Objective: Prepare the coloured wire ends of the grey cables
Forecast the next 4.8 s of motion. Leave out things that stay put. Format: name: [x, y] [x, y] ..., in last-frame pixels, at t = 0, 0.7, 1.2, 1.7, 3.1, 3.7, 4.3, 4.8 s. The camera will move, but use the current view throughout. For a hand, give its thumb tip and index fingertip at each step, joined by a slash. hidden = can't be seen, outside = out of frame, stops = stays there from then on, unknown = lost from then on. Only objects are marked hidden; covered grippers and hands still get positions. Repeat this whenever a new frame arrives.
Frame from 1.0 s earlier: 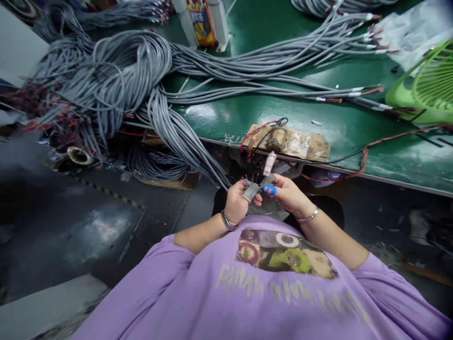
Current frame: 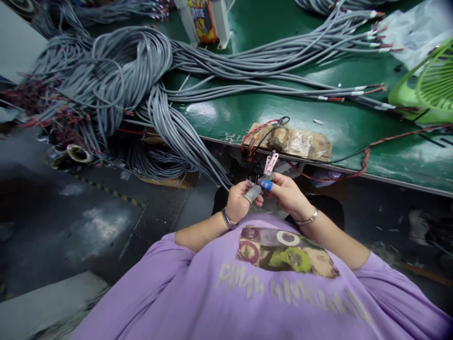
grey cable with coloured wire ends: [249, 188] [247, 186] [252, 182] [252, 182] [254, 184] [247, 179] [229, 182] [229, 182]
left hand: [262, 187]/[258, 194] [257, 185]/[255, 192] [266, 180]/[264, 185] [265, 182]/[263, 188] [261, 185]/[257, 190] [260, 181]/[258, 187] [258, 147]/[255, 140] [213, 100]/[198, 86]

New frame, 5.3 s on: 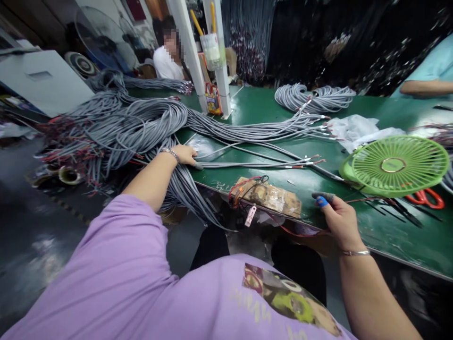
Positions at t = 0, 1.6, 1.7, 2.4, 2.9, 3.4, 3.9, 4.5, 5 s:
bunch of grey cables with coloured wire ends: hidden [299, 176] [296, 175] [288, 171] [280, 160] [251, 155] [222, 247] [229, 222] [237, 232]
right hand: [318, 199]/[314, 195] [320, 198]/[314, 195] [319, 198]/[314, 195] [321, 198]/[315, 194] [323, 198]/[316, 194] [322, 198]/[318, 194] [323, 197]/[319, 192] [235, 246]/[237, 240] [245, 241]/[245, 249]

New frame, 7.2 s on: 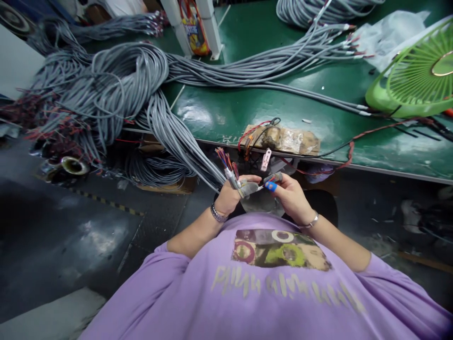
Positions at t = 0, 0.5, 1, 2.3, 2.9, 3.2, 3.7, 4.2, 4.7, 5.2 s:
bunch of grey cables with coloured wire ends: [234, 183] [251, 196] [229, 184] [229, 186] [231, 185] [229, 184] [236, 176] [242, 173] [243, 174] [241, 177]
left hand: [258, 185]/[260, 180] [267, 200]/[262, 198] [254, 178]/[251, 186] [252, 184]/[249, 193] [251, 181]/[248, 191] [251, 181]/[248, 188] [257, 185]/[250, 190] [263, 179]/[256, 186] [264, 183]/[257, 188] [263, 186]/[255, 193]
right hand: [265, 185]/[268, 183] [261, 189]/[266, 187] [257, 185]/[262, 187] [258, 174]/[259, 181] [254, 179]/[258, 183] [254, 185]/[259, 189] [279, 155]/[266, 168] [272, 148]/[262, 161] [272, 149]/[262, 159] [282, 147]/[262, 163]

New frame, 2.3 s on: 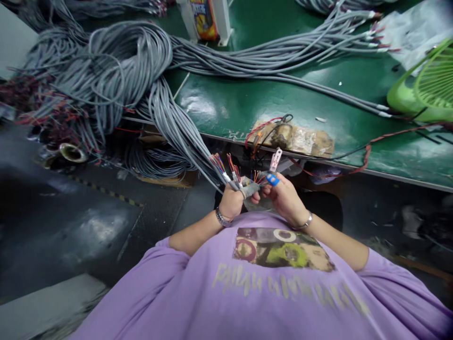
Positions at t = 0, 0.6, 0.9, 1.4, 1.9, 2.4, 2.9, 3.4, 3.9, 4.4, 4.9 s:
bunch of grey cables with coloured wire ends: [234, 185] [236, 184] [234, 183] [243, 176] [249, 172] stops
left hand: [260, 185]/[256, 194] [258, 182]/[255, 191] [258, 181]/[254, 189] [265, 187]/[257, 191] [271, 181]/[263, 187] [272, 185]/[264, 189] [272, 188]/[262, 195] [273, 182]/[263, 187] [274, 183]/[265, 189] [273, 187]/[265, 193] [272, 180]/[265, 188]
right hand: [266, 175]/[267, 182] [262, 180]/[265, 184] [262, 186]/[266, 190] [290, 156]/[274, 169] [283, 148]/[270, 160] [283, 149]/[271, 159] [294, 147]/[270, 163] [282, 151]/[277, 164] [286, 143]/[269, 158] [291, 146]/[270, 160] [283, 148]/[270, 160]

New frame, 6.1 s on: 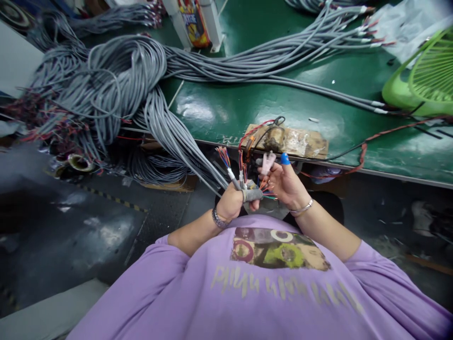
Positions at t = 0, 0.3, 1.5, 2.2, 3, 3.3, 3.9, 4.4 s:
right hand: [282, 149]/[265, 164] [273, 154]/[265, 163] [278, 147]/[265, 161] [282, 150]/[264, 163] [275, 153]/[265, 163] [273, 153]/[264, 161] [284, 155]/[263, 172] [261, 185]/[261, 184]

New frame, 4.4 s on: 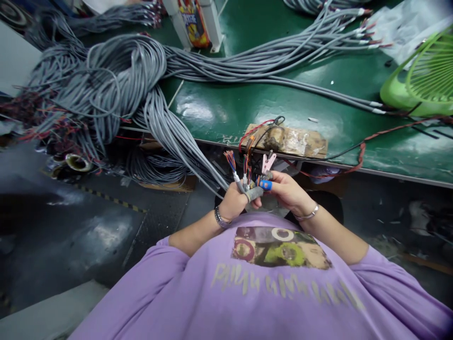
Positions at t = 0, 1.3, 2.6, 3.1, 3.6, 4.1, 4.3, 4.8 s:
left hand: [265, 189]/[259, 200] [264, 180]/[263, 192] [267, 179]/[263, 189] [269, 181]/[263, 190] [265, 192]/[259, 199] [263, 187]/[261, 196] [262, 189]/[260, 195] [258, 187]/[257, 194]
right hand: [261, 184]/[262, 183] [277, 147]/[258, 160] [278, 146]/[256, 162] [278, 148]/[255, 163] [266, 182]/[261, 185] [262, 188]/[263, 187] [262, 187]/[265, 190] [265, 179]/[263, 184]

